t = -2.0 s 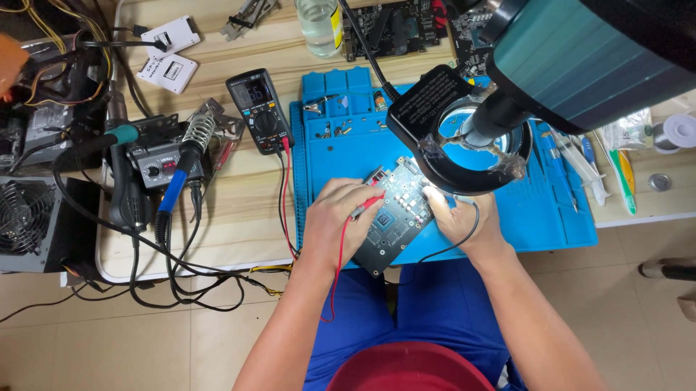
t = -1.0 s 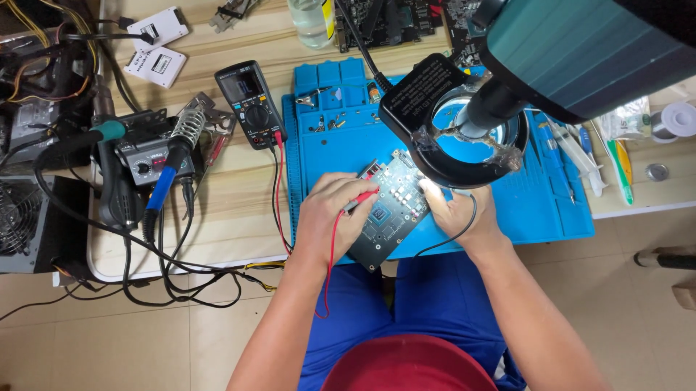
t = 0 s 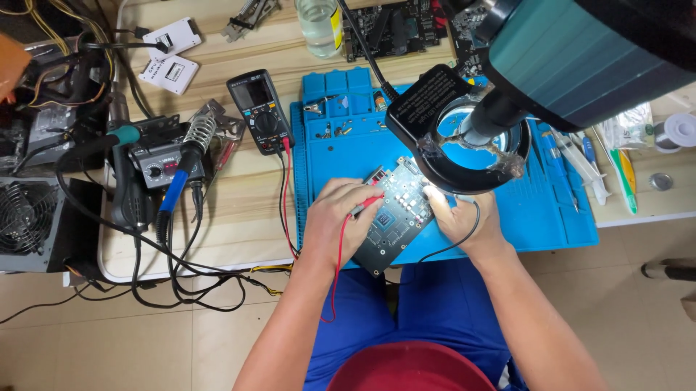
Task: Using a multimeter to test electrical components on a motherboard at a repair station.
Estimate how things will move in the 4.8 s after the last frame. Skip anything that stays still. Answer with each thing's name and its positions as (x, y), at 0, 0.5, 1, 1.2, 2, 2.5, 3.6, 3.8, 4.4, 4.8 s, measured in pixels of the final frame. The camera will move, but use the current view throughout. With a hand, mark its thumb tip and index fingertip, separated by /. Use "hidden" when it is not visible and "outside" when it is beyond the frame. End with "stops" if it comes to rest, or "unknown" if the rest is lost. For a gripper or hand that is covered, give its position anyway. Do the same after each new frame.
red multimeter probe: (367, 203) (366, 204) (367, 204) (366, 204) (366, 204) (377, 198) (413, 169) stops
left hand: (378, 203)/(382, 193) (379, 206)/(383, 196) (378, 205)/(383, 195) (378, 205)/(383, 195) (378, 204)/(382, 194) (391, 195)/(391, 186) (413, 178)/(414, 179) stops
right hand: (421, 173)/(437, 185) (421, 175)/(439, 192) (424, 176)/(440, 197) (424, 176)/(438, 196) (426, 179)/(437, 195) (426, 179)/(437, 190) (427, 186)/(435, 189) stops

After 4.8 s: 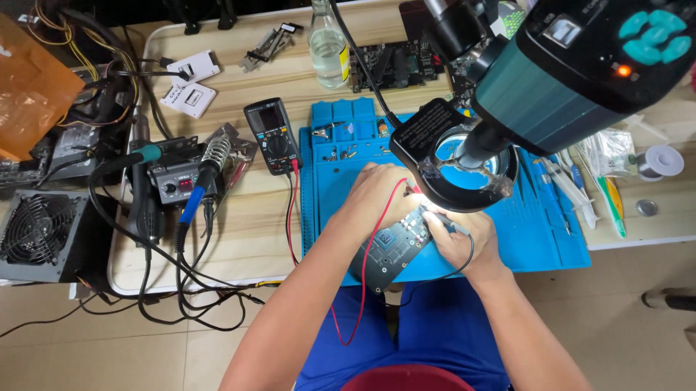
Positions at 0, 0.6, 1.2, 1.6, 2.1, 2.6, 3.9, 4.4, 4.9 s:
red multimeter probe: (414, 189) (414, 189) (413, 189) (403, 192) (385, 206) (386, 209) (369, 208) stops
left hand: (413, 198)/(412, 199) (412, 198)/(412, 199) (411, 197)/(412, 198) (406, 196)/(411, 194) (393, 206)/(399, 202) (396, 209)/(400, 203) (381, 213)/(383, 210) stops

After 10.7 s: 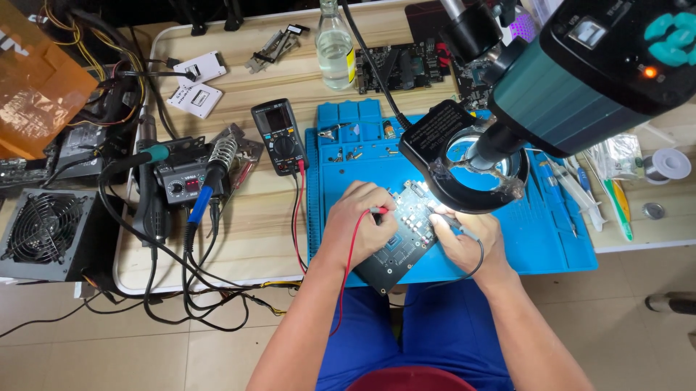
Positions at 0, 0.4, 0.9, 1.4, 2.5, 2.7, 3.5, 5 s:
black multimeter probe: (456, 224) (455, 224) (456, 223) (456, 225) (455, 224) (456, 225) (455, 224) (469, 218)
right hand: (433, 212)/(442, 210) (434, 212)/(442, 210) (433, 212)/(442, 209) (434, 214)/(443, 210) (435, 215)/(443, 210) (435, 215)/(443, 209) (433, 213)/(442, 208) (451, 203)/(455, 202)

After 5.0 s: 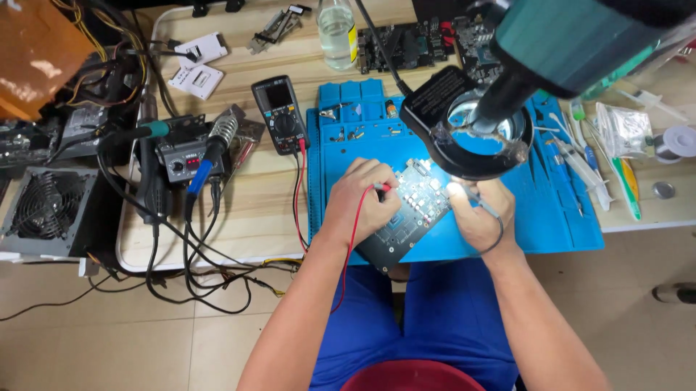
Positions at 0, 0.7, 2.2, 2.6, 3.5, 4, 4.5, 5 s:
black multimeter probe: (472, 194) (488, 176) (442, 199) stops
right hand: (453, 179)/(458, 178) (464, 174)/(464, 169) (423, 193)/(426, 188) (418, 196)/(421, 190) (416, 198)/(417, 194) stops

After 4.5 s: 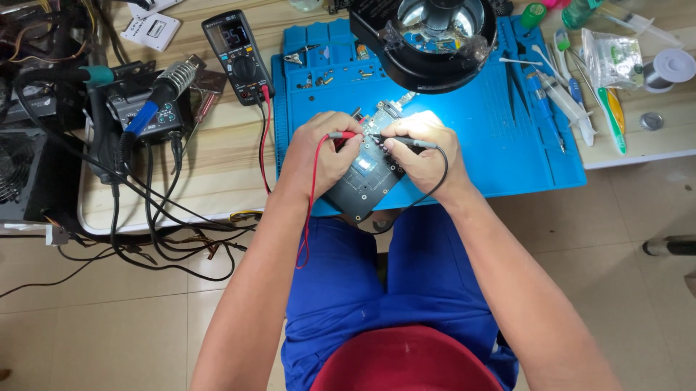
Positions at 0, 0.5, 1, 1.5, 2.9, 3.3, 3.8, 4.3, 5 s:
black multimeter probe: (409, 140) (407, 142) (407, 142) (420, 126) hidden hidden hidden hidden hidden
right hand: (386, 138)/(386, 135) (385, 140)/(386, 138) (385, 140)/(386, 136) (406, 127)/(410, 112) (392, 101)/(407, 99) (397, 99)/(409, 96) (401, 99)/(409, 96) (406, 101)/(408, 100) (404, 107)/(410, 109)

